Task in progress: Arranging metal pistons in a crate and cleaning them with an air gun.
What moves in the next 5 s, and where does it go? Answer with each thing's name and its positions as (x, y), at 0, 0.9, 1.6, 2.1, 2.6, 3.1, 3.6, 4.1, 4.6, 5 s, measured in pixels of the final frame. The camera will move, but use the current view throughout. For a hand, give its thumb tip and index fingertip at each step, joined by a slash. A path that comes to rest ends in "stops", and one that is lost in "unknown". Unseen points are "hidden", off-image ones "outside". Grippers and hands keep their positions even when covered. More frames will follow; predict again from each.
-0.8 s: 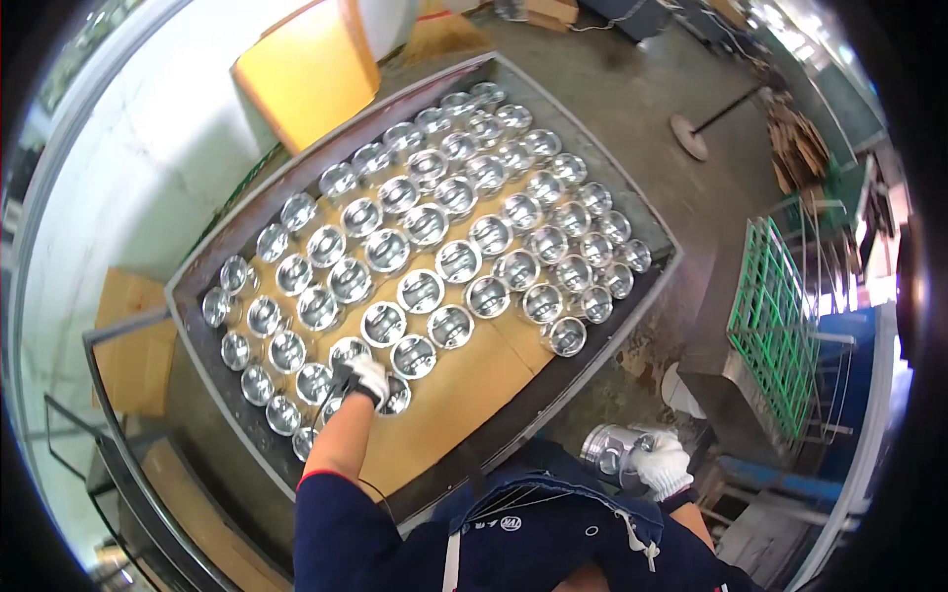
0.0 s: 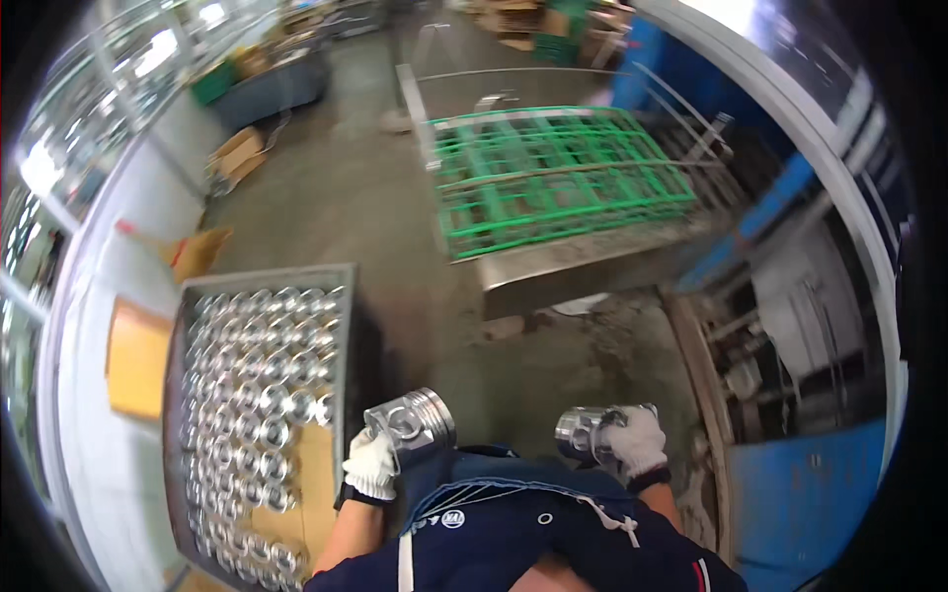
metal piston: (584, 435) (639, 124) (612, 173) (611, 149) stops
metal piston: (633, 419) (668, 139) (648, 146) (635, 150) stops
metal piston: (412, 425) (587, 180) (574, 121) (546, 146) (577, 161) (578, 152) stops
metal piston: hidden (561, 148) (535, 112) (528, 184) (535, 171) (543, 156) stops
left hand: (385, 430)/(388, 427) (536, 153)/(554, 160) (548, 112)/(541, 118) (535, 155)/(531, 165) (564, 158)/(545, 163) (604, 185)/(592, 200) (393, 437)/(394, 431) (362, 422)/(378, 408) (314, 383)/(312, 368) (303, 387)/(303, 362)
right hand: (607, 429)/(611, 415) (651, 121)/(654, 121) (605, 154)/(612, 161) (571, 149)/(572, 147) (569, 157)/(566, 157) (612, 137)/(609, 133) (451, 405)/(444, 396) (449, 496)/(442, 494) (366, 485)/(366, 494) (326, 439)/(325, 444)

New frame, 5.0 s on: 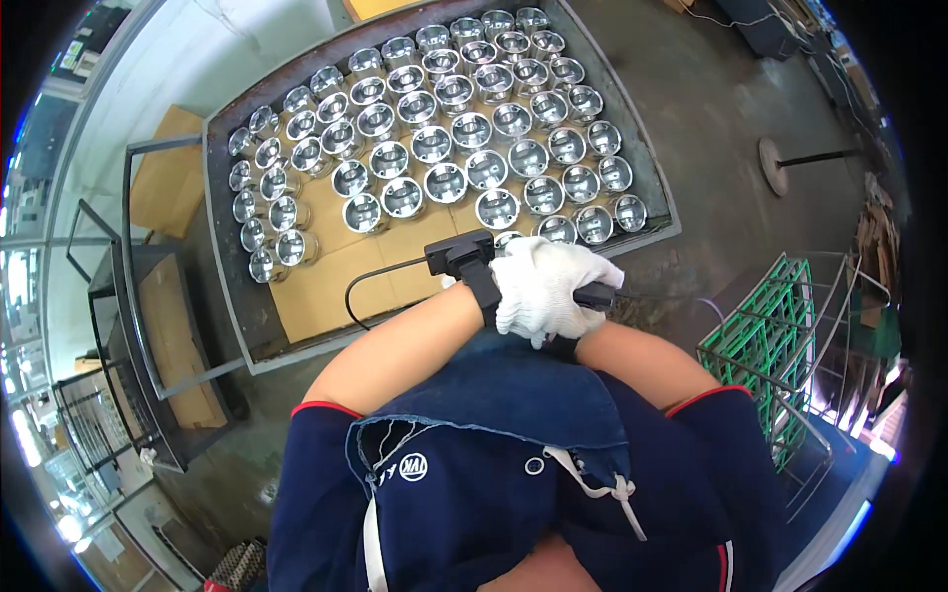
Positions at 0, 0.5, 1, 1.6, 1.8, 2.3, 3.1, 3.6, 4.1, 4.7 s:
metal piston: (508, 241) (519, 246) (528, 251) (480, 275) (510, 322) (548, 429) (723, 540) (759, 470) (708, 458) (759, 493)
metal piston: (498, 209) (505, 215) (512, 219) (515, 239) (555, 307) (589, 458) (738, 557) (751, 496) (713, 482) (759, 509)
metal piston: (363, 213) (363, 213) (363, 213) (371, 228) (368, 235) (361, 265) (640, 425) (697, 444) (752, 480) (739, 433)
metal piston: (351, 178) (351, 178) (351, 178) (352, 185) (353, 191) hidden hidden (726, 417) (779, 441) (715, 390)
left hand: (594, 322)/(614, 290) (493, 246)/(505, 184) (348, 306)/(338, 297) (378, 195)/(377, 192) (366, 222)/(365, 213) (357, 245)/(360, 246) (653, 415)/(651, 404) (721, 409)/(716, 404) (774, 468)/(776, 438) (729, 385)/(720, 384)
right hand: (502, 299)/(489, 289) (493, 237)/(496, 219) (501, 238)/(505, 231) (503, 269)/(514, 256) (541, 325)/(552, 321) (560, 448)/(562, 443) (732, 557)/(742, 553) (769, 480)/(768, 485) (725, 453)/(723, 459) (752, 476)/(757, 474)

